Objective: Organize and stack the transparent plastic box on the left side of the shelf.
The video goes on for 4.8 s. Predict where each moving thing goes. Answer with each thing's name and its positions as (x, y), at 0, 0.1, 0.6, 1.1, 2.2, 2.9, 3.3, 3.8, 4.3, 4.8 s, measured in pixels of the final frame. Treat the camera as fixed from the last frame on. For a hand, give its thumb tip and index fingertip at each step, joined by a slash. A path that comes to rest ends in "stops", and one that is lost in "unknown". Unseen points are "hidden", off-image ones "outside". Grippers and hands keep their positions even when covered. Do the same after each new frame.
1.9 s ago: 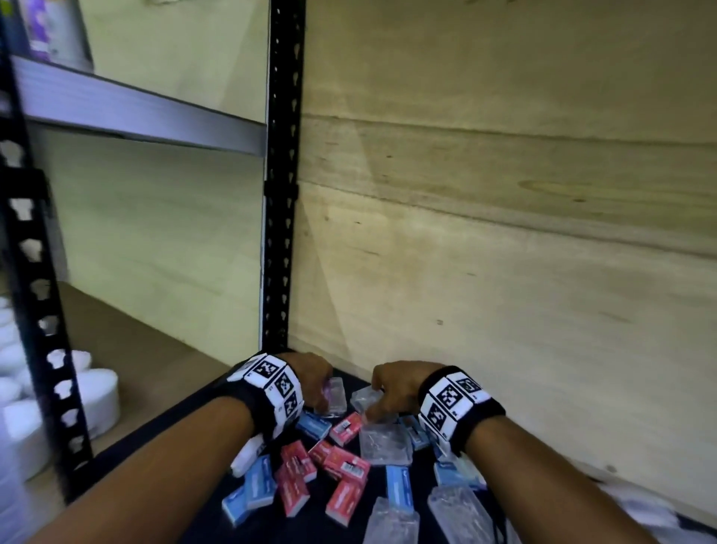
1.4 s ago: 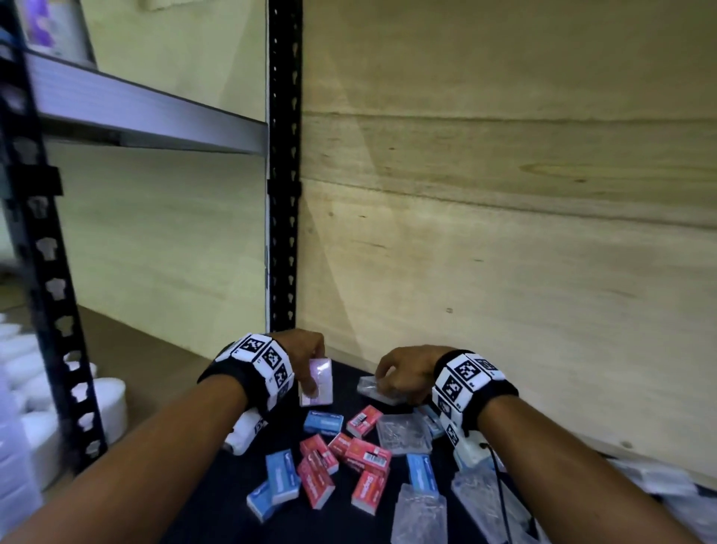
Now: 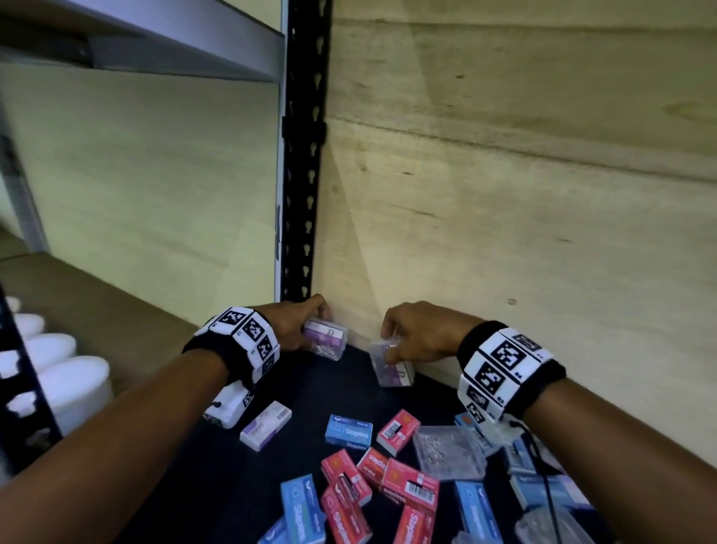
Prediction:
clear paper clip box with purple label: (391, 365) (385, 361) (373, 358) (373, 358) hidden hidden (383, 364) stops
clear paper clip box with purple label: (449, 452) (449, 452) (449, 452) (449, 452) (461, 463) (443, 413) (368, 388) (327, 381) (330, 380) (334, 382)
clear paper clip box with purple label: hidden hidden hidden hidden (557, 449) (548, 415) (462, 391) (423, 381) (416, 385) (399, 389)
left hand: (316, 350)/(323, 320) (316, 349)/(324, 319) (315, 349)/(324, 319) (317, 351)/(328, 316) (464, 464)/(451, 423) (429, 393)/(430, 392) (361, 363)/(357, 373) (320, 355)/(320, 371) (324, 351)/(328, 358) (323, 365)/(321, 349)
right hand: (383, 359)/(384, 335) (374, 352)/(375, 335) (370, 358)/(370, 327) (376, 360)/(373, 330) (568, 478)/(550, 424) (522, 373)/(544, 404) (455, 370)/(467, 374) (421, 384)/(410, 361) (414, 389)/(407, 355) (400, 393)/(383, 355)

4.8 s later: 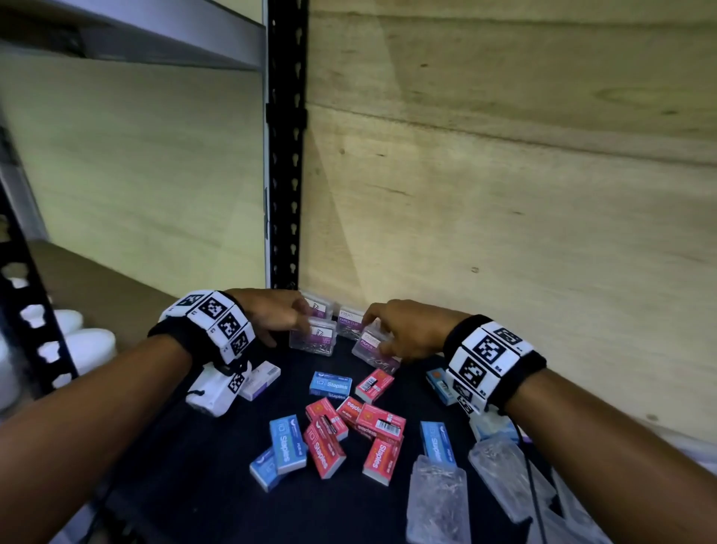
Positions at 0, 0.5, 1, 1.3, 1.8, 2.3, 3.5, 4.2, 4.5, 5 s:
clear paper clip box with purple label: (314, 335) (308, 329) (304, 319) stops
clear paper clip box with purple label: (376, 349) (361, 346) (359, 344) (355, 338) stops
blue staples box: (330, 385) (330, 385) (330, 385) (330, 385) (335, 385) (336, 380) (478, 378) (603, 415) (597, 421) hidden
red staples box: (374, 385) (374, 385) (374, 385) (374, 385) (379, 386) (424, 357) (426, 364) stops
blue staples box with orange dot: (441, 386) (441, 386) (441, 386) (441, 386) (441, 386) (441, 386) (577, 385) outside outside outside
left hand: (309, 331)/(309, 318) (302, 321)/(304, 308) (303, 313)/(298, 293) (331, 379)/(331, 364) (331, 390)/(330, 375) (327, 388)/(335, 368) (480, 387)/(479, 369) (609, 426)/(592, 402) (600, 429)/(587, 404) (691, 482)/(649, 432)
right hand: (377, 351)/(363, 320) (362, 344)/(355, 319) (371, 341)/(369, 331) (392, 386)/(373, 367) (397, 390)/(385, 371) (438, 363)/(437, 345) (612, 399)/(607, 397) outside outside outside

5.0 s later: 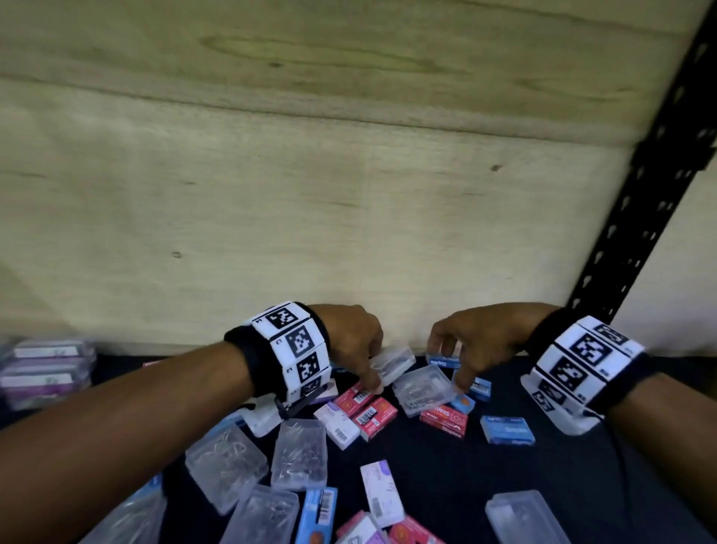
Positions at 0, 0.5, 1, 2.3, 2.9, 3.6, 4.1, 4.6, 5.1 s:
clear paper clip box with purple label: (391, 365) (386, 358) (344, 349) outside outside outside stops
clear paper clip box with purple label: (425, 389) (423, 389) (425, 366) (42, 405) (17, 412) (2, 408) stops
small white and purple box: outside outside outside outside outside outside outside (22, 430) (143, 394)
red staples box: (44, 487) (44, 487) (44, 487) (44, 487) (44, 487) (41, 490) (145, 394) (166, 400) (170, 401)
left hand: (384, 390)/(368, 358) (385, 368)/(368, 354) (335, 332)/(336, 329) outside outside outside outside outside/(15, 411) (125, 410)/(139, 382)
right hand: (456, 392)/(432, 353) (449, 407)/(430, 371) (433, 347)/(444, 356) (23, 399)/(2, 363) (1, 411)/outside (2, 522)/(50, 470) (142, 414)/(146, 391) (149, 401)/(151, 379) (150, 407)/(160, 379)

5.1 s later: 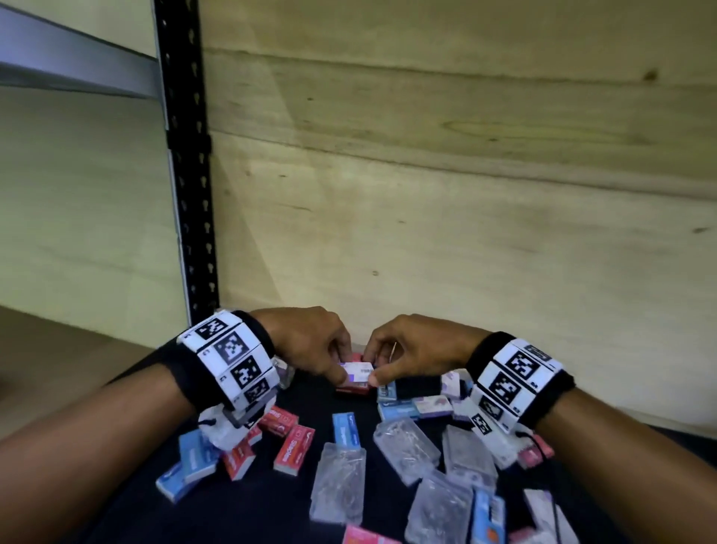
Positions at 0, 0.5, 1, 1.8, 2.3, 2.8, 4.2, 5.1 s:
small white and purple box: (357, 372) (514, 386) (683, 448) (706, 474) stops
small white and purple box: (432, 405) (432, 405) (442, 404) (448, 379) (412, 374) (459, 380) (695, 442) (681, 440)
small white and purple box: (463, 411) (463, 411) (463, 411) (463, 411) (459, 410) (520, 392) outside outside
left hand: (349, 380)/(350, 364) (438, 401)/(424, 381) (437, 414)/(419, 396) (445, 386)/(440, 371) (407, 378)/(409, 362) (451, 386)/(449, 372) (688, 444)/(656, 434) (626, 406)/(610, 385)
right hand: (366, 383)/(365, 365) (539, 400)/(538, 383) (707, 466)/(715, 452) (608, 413)/(601, 397) (474, 418)/(470, 401) (529, 403)/(527, 393) outside outside

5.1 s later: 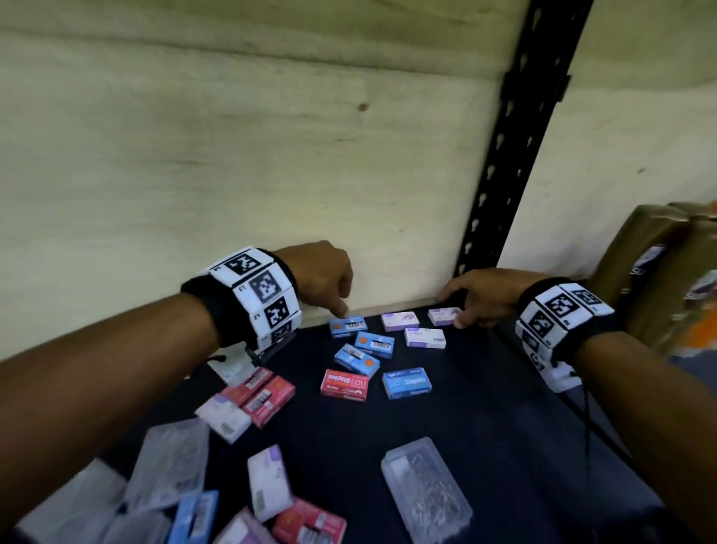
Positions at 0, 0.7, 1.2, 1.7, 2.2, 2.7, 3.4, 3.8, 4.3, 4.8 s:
small white and purple box: (175, 364) (175, 364) (176, 364) (164, 376) (273, 344) (433, 338) (431, 343) stops
small white and purple box: (223, 417) (223, 417) (223, 417) (218, 407) (382, 336) (474, 330) (465, 323) stops
left hand: (354, 311)/(346, 293) (180, 361)/(176, 334) (165, 381)/(192, 336) (154, 396)/(181, 342) (272, 361)/(278, 316) (435, 360)/(425, 317) (432, 371)/(423, 318) (376, 355)/(367, 312) (238, 397)/(232, 357) (168, 496)/(171, 459)
right hand: (454, 329)/(440, 306) (277, 388)/(268, 363) (253, 437)/(206, 399) (242, 426)/(203, 391) (396, 362)/(371, 320) (490, 356)/(470, 317) (480, 344)/(457, 304) (484, 354)/(454, 303) (384, 370)/(357, 324) (285, 508)/(262, 436)

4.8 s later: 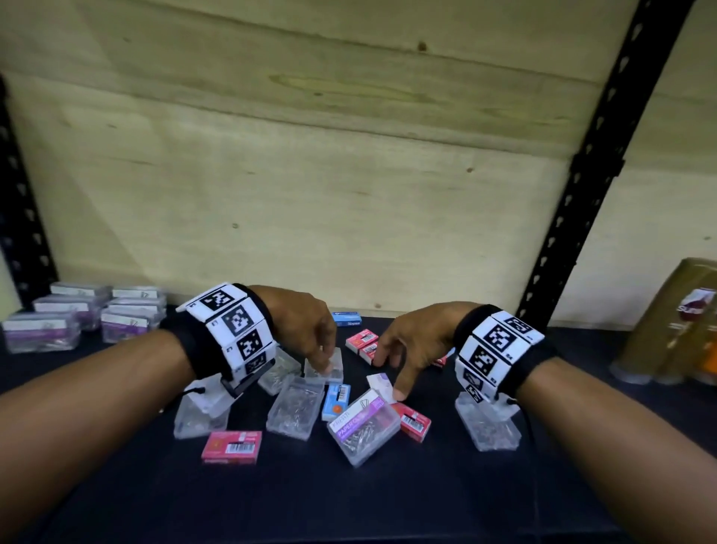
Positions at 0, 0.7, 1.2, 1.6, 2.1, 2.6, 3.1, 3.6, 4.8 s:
small white and purple box: (382, 387) (453, 336) (529, 359) (526, 365) hidden hidden hidden hidden hidden
clear paper clip box with purple label: (324, 366) (324, 366) (324, 366) (324, 366) (320, 369) (323, 359) (314, 351) (290, 318) (23, 350)
clear paper clip box with purple label: (488, 423) (488, 423) (488, 423) (488, 423) (488, 423) (468, 381) (431, 368) (388, 327) (103, 334)
left hand: (333, 369)/(329, 357) (335, 369)/(337, 349) (337, 371)/(333, 356) (337, 370)/(334, 355) (353, 374)/(328, 352) (323, 363)/(344, 346) (317, 363)/(340, 343) (287, 318)/(304, 303) (3, 357)/(19, 325)
right hand: (396, 397)/(376, 365) (466, 354)/(450, 327) (541, 380)/(532, 350) (531, 379)/(529, 353) (452, 403)/(484, 395) (455, 392)/(447, 373) (427, 367)/(405, 354) (388, 321)/(375, 311) (103, 337)/(95, 313)

